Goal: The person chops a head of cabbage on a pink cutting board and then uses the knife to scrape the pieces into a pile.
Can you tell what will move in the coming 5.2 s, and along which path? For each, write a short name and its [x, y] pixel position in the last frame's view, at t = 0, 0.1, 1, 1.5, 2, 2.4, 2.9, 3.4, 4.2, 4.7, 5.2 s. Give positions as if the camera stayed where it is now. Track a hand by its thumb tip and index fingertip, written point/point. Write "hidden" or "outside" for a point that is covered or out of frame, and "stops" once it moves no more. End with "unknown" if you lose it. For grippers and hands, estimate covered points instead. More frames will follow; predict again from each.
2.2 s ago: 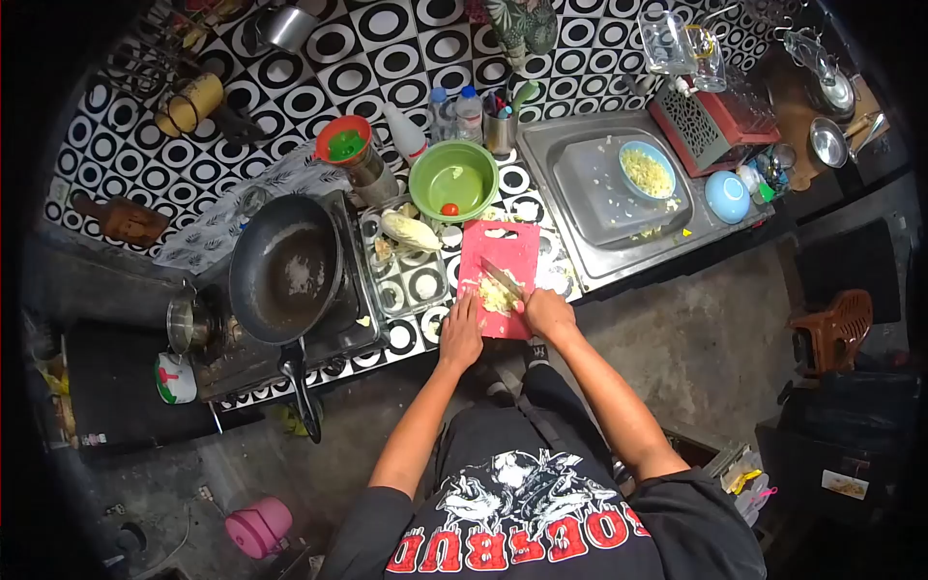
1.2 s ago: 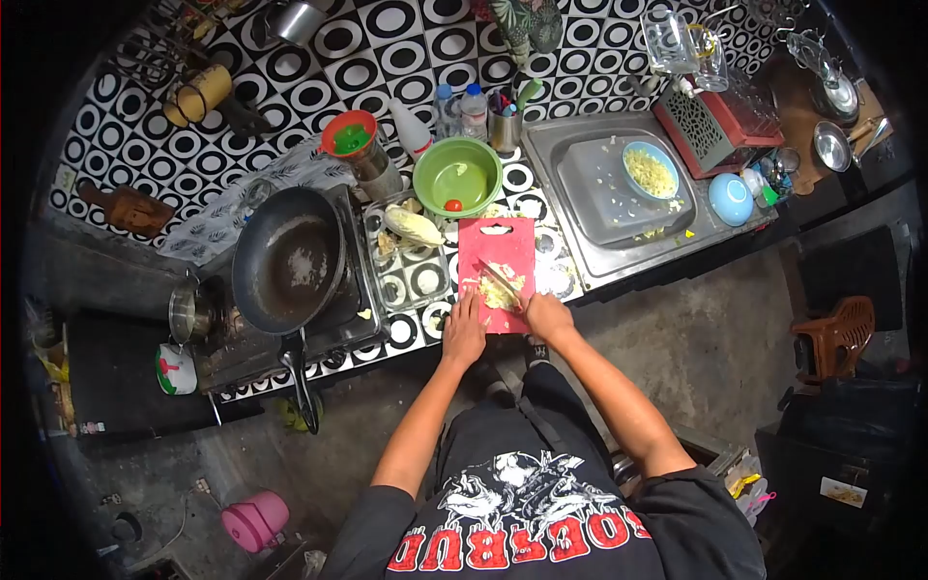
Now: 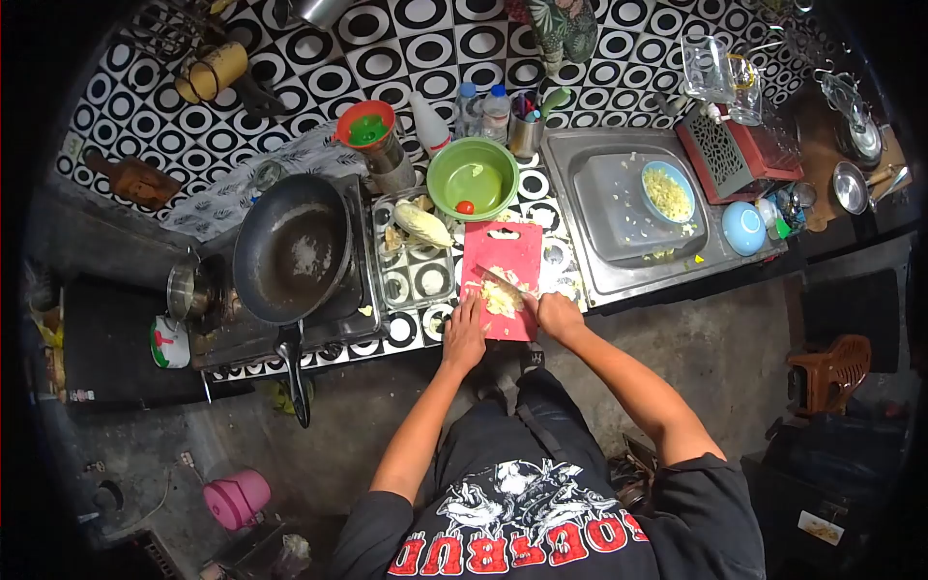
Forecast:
kitchen knife: [510, 289] [514, 289] [547, 285] [525, 283] [528, 314] [546, 289] [520, 284] [521, 285] [514, 284] stops
right hand: [525, 297]/[545, 310] [526, 295]/[546, 304] [566, 292]/[573, 313] [541, 285]/[552, 312] [561, 316]/[569, 319] [568, 303]/[573, 320] [540, 300]/[546, 313] [533, 299]/[544, 314] [521, 299]/[532, 316] stops

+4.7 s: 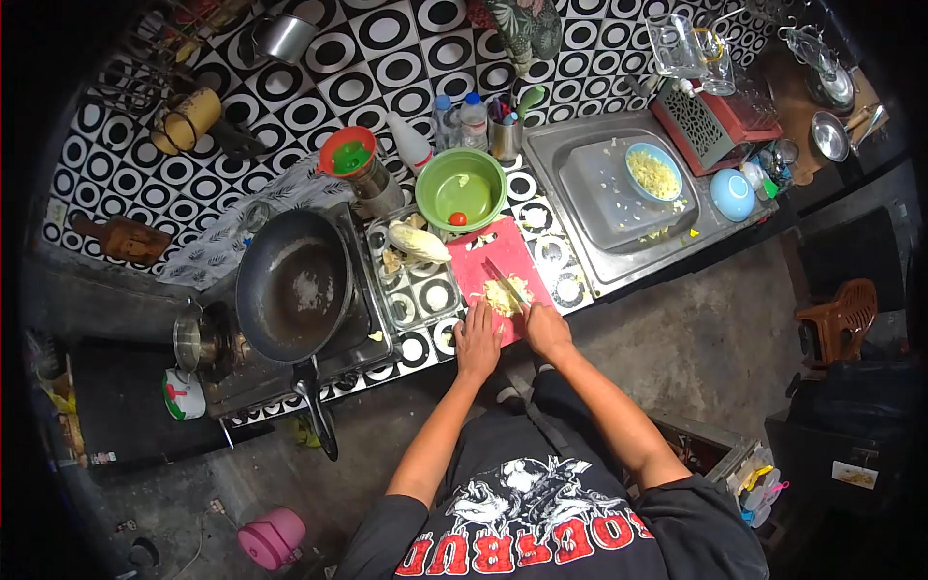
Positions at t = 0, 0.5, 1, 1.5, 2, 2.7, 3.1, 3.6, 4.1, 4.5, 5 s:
kitchen knife: [512, 291] [513, 291] [523, 287] [527, 287] [527, 298] [534, 277] [524, 297] [516, 303] [517, 290] [516, 307] [514, 301]
left hand: [501, 329]/[486, 305] [501, 328]/[486, 304] [501, 332]/[487, 307] [499, 330]/[487, 304] [486, 324]/[485, 295] [494, 326]/[481, 322] [503, 329]/[486, 320] [509, 333]/[475, 316] [505, 335]/[477, 317] [505, 336]/[471, 325] [512, 341]/[474, 327]
right hand: [523, 305]/[535, 318] [524, 304]/[535, 317] [536, 301]/[545, 315] [539, 300]/[552, 316] [548, 304]/[555, 316] [554, 277]/[564, 290] [554, 301]/[564, 314] [532, 303]/[548, 316] [533, 291]/[550, 302] [533, 306]/[553, 310] [530, 298]/[550, 302]

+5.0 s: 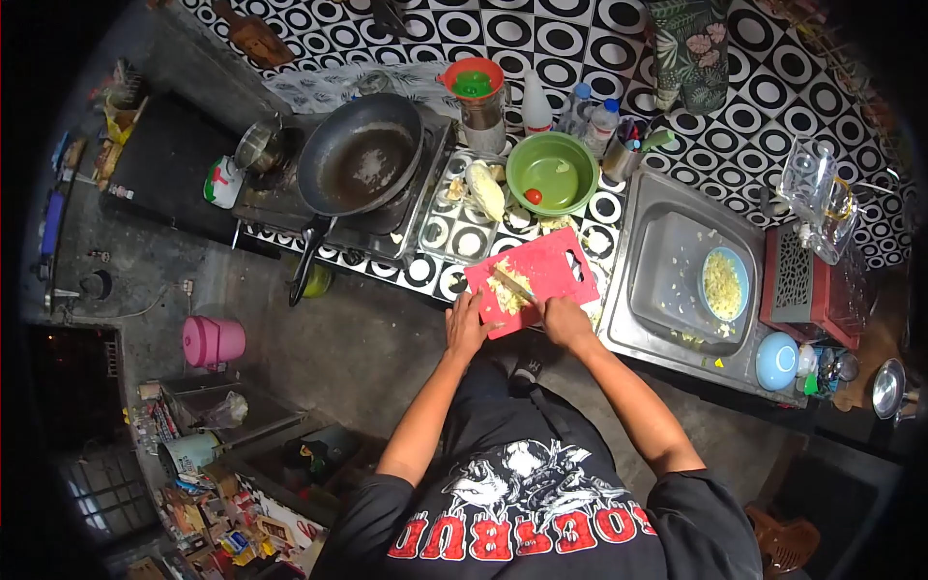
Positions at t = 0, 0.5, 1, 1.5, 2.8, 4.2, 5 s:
kitchen knife: [523, 293] [514, 305] [520, 301] [522, 298] [525, 296] [533, 270] [532, 298]
right hand: [537, 301]/[551, 317] [530, 316]/[544, 332] [532, 305]/[547, 322] [534, 305]/[547, 323] [537, 301]/[551, 317] [547, 274]/[559, 280] [548, 310]/[552, 331]

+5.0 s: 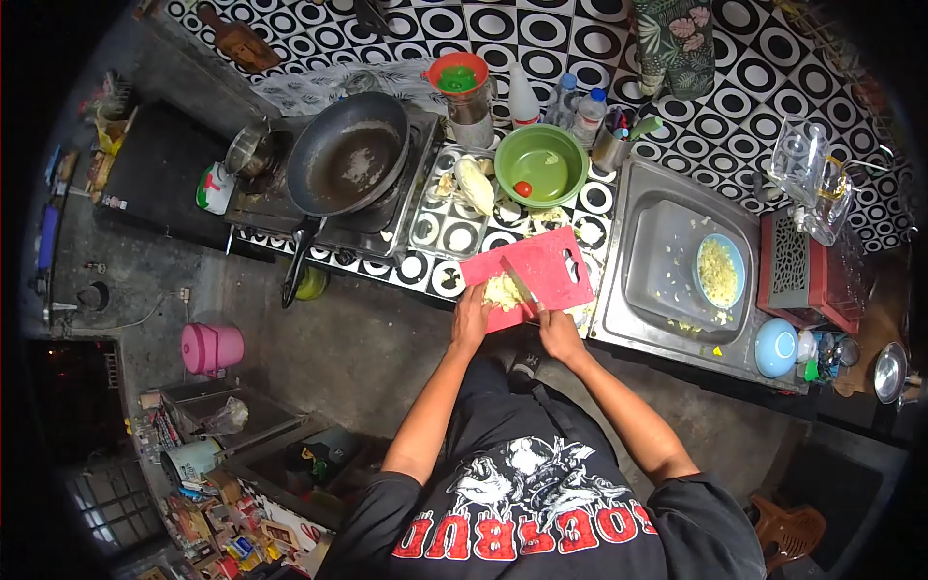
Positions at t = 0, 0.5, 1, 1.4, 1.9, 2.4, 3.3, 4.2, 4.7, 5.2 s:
kitchen knife: [525, 291] [516, 283] [509, 311] [510, 310] [515, 312] [520, 310] [525, 305] [536, 304] stops
left hand: [492, 303]/[486, 283] [490, 302]/[488, 288] [475, 304]/[471, 302] [483, 311]/[477, 321] stops
right hand: [541, 303]/[546, 324] [530, 299]/[539, 316] [530, 327]/[536, 341] [533, 328]/[540, 340] [536, 328]/[543, 343] [536, 329]/[545, 343] [544, 323]/[553, 341] [551, 319]/[558, 337] stops

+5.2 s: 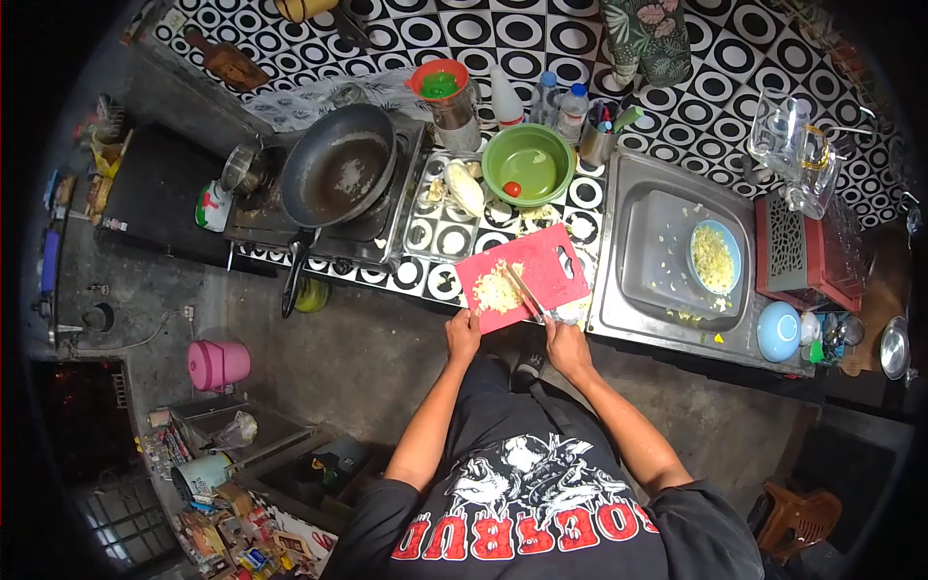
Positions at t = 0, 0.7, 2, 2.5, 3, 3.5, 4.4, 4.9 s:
kitchen knife: [531, 299] [506, 320] [514, 281] [509, 279] [525, 291] stops
left hand: [476, 310]/[469, 322] [472, 308]/[470, 318] [475, 299]/[468, 296] [473, 297]/[465, 278] [492, 291]/[490, 270] [485, 283]/[488, 277] [502, 313]/[493, 257] [502, 317]/[489, 261]
right hand: [549, 318]/[555, 334] [528, 333]/[539, 351] [531, 287]/[545, 305] [529, 285]/[542, 299] [526, 313]/[513, 333] [532, 310]/[531, 318] [527, 313]/[535, 319] [530, 320]/[536, 322]

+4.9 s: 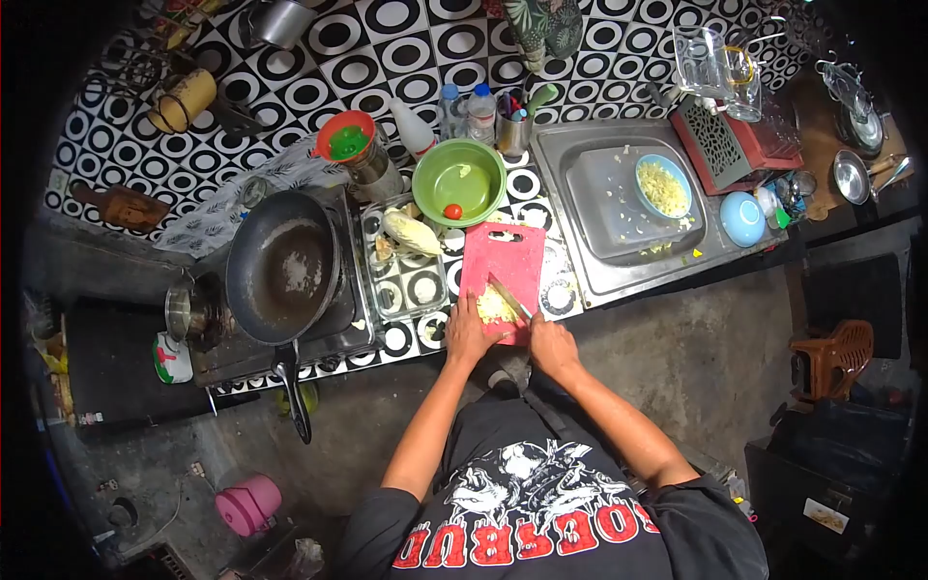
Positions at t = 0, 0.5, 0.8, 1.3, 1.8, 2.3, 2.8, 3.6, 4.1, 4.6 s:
kitchen knife: [515, 303] [516, 300] [513, 303] [511, 304] [507, 304] [503, 302] [504, 304] [527, 293] [506, 296] [501, 279]
left hand: [506, 335]/[468, 290] [506, 333]/[467, 291] [507, 334]/[467, 292] [508, 335]/[467, 296] [505, 335]/[465, 295] [504, 338]/[464, 298] [505, 336]/[462, 296] [492, 325]/[464, 299] [479, 320]/[468, 309] [475, 327]/[461, 317]
right hand: [535, 326]/[540, 324] [538, 323]/[543, 320] [537, 329]/[539, 323] [527, 329]/[538, 330] [532, 323]/[537, 322] [523, 322]/[533, 325] [519, 324]/[531, 325] [537, 311]/[544, 319] [532, 307]/[539, 319] [526, 286]/[538, 297]

